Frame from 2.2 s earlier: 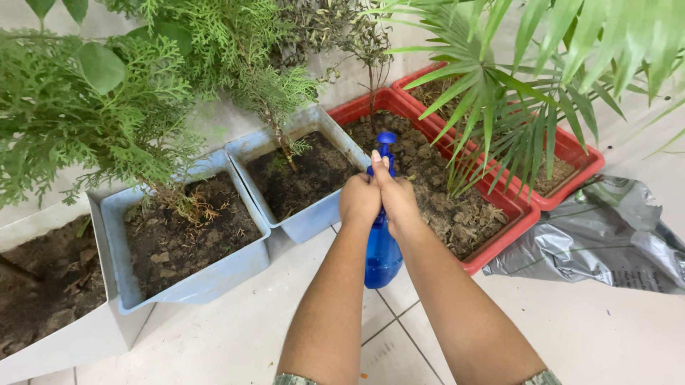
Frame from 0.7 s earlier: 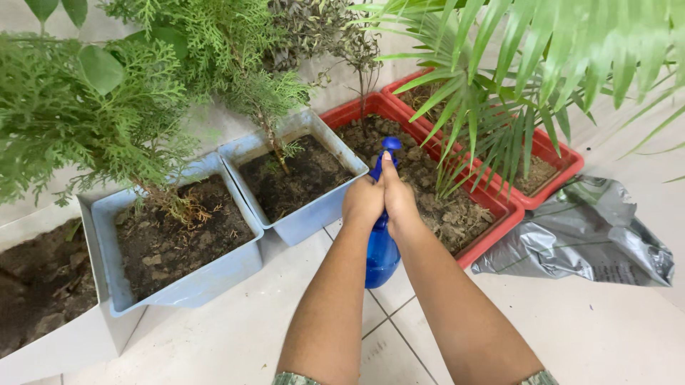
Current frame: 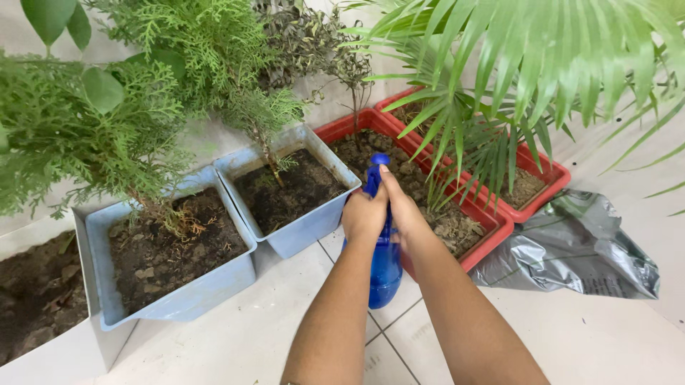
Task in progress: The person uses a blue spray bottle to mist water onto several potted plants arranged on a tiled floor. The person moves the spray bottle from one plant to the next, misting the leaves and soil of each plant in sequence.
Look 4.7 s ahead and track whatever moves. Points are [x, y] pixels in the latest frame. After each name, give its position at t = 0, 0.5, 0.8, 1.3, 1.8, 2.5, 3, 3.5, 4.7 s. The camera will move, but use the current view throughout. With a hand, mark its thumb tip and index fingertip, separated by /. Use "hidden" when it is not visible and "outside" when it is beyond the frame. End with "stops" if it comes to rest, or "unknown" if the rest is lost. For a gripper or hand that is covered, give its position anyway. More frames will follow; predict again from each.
blue spray bottle: [382, 246] [372, 239] [369, 237] [364, 232] [365, 233] [364, 234] [360, 228] [384, 242] [402, 264]
left hand: [388, 180]/[371, 200] [377, 181]/[370, 203] [368, 178]/[363, 203] [368, 176]/[364, 201] [370, 180]/[365, 194] [369, 180]/[364, 196] [380, 181]/[370, 198] [396, 175]/[382, 195] [408, 195]/[395, 210]
right hand: [386, 169]/[372, 190] [377, 173]/[368, 193] [368, 172]/[354, 192] [368, 170]/[355, 192] [370, 176]/[360, 188] [371, 175]/[359, 191] [379, 172]/[368, 187] [401, 168]/[382, 192] [409, 183]/[395, 201]

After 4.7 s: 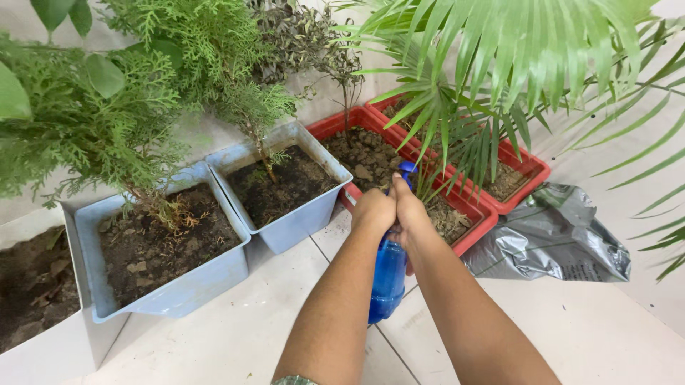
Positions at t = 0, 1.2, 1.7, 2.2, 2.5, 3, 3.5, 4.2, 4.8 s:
left hand: [396, 187]/[383, 202] [408, 189]/[398, 199] [412, 186]/[399, 201] [415, 186]/[400, 203] [426, 191]/[413, 201] [419, 189]/[405, 204] stops
right hand: [397, 175]/[384, 194] [410, 178]/[401, 199] [413, 175]/[400, 198] [417, 174]/[402, 197] [428, 181]/[413, 197] [422, 177]/[406, 198] stops

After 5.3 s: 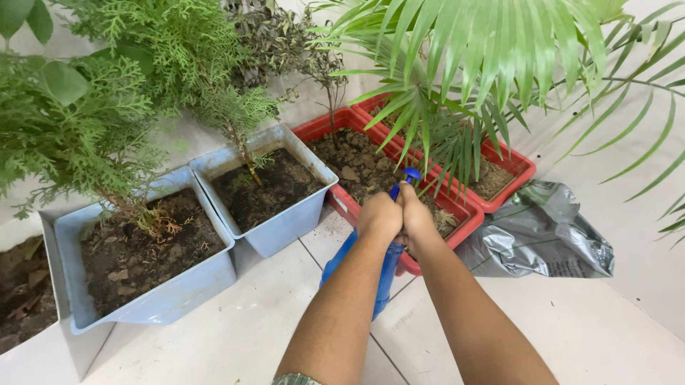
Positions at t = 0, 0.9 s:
right hand: [405, 182]/[393, 203] [419, 175]/[403, 204]

